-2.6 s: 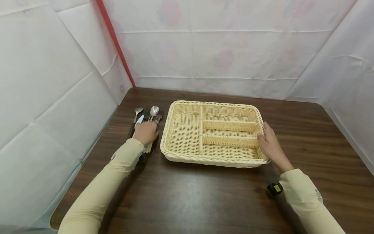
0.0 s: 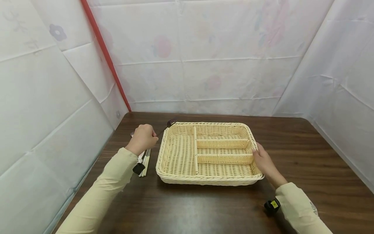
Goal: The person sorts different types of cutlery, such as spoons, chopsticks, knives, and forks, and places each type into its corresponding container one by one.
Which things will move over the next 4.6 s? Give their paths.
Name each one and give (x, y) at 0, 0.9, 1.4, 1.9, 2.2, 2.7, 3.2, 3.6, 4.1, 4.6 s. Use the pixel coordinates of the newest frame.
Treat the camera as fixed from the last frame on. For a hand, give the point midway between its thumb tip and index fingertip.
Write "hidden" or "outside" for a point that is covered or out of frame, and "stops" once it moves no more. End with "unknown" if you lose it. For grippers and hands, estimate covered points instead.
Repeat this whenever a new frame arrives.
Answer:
bronze metal fork: (158, 134) (173, 139) (176, 140) (179, 140) (181, 142) (182, 145) (182, 147) (183, 147) stops
left hand: (147, 142) (161, 145) (165, 143) (169, 142) (171, 142) (175, 149) (174, 151) (177, 149) (178, 149) (157, 138)

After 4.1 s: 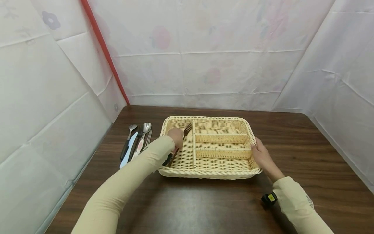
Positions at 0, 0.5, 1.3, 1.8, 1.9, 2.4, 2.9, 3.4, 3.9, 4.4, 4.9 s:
spoon with pink and white handle: (142, 140) (142, 140) (142, 140) (141, 140) (141, 140) (141, 140) (142, 139) (143, 135) (147, 131) (159, 130) (172, 131)
left hand: (176, 144) (155, 133) (132, 143) (135, 145) (135, 145) (135, 144) (138, 144) (138, 139) (141, 136) (150, 136) (162, 137)

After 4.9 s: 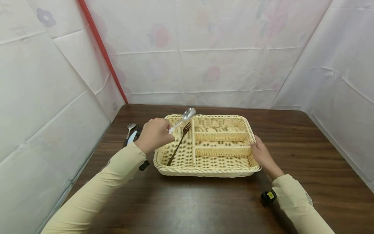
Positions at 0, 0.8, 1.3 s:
spoon with pink and white handle: (171, 130) (195, 137) (203, 142)
left hand: (161, 136) (183, 142) (193, 146)

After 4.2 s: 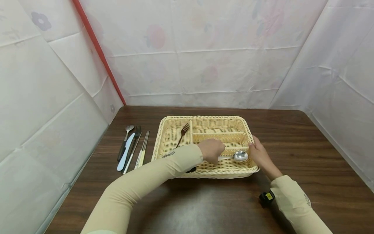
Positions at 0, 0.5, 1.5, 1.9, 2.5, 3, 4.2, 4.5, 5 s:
left hand: (211, 158) (211, 158) (212, 160) (214, 161) (213, 161) (199, 146) (122, 128) (118, 132) (119, 138)

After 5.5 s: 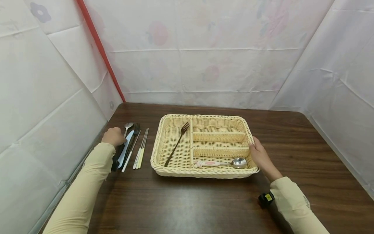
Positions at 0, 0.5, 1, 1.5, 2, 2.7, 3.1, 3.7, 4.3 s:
spoon with black handle: (123, 139) (123, 139) (123, 139) (124, 136) (129, 133) (141, 126) (150, 126) (165, 128) (184, 136)
left hand: (116, 140) (116, 141) (115, 141) (115, 139) (121, 136) (132, 129) (141, 129) (156, 132) (175, 138)

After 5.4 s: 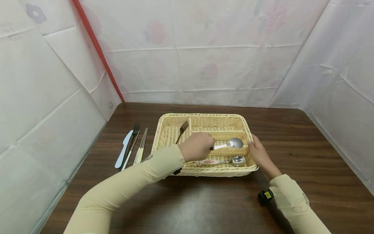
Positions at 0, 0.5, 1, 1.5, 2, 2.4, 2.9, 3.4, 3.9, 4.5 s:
spoon with black handle: (212, 148) (215, 151) (217, 154) (219, 155) stops
left hand: (202, 150) (207, 153) (208, 155) (209, 155) (211, 156) (212, 156) (212, 156) (213, 157) (212, 156) (207, 152)

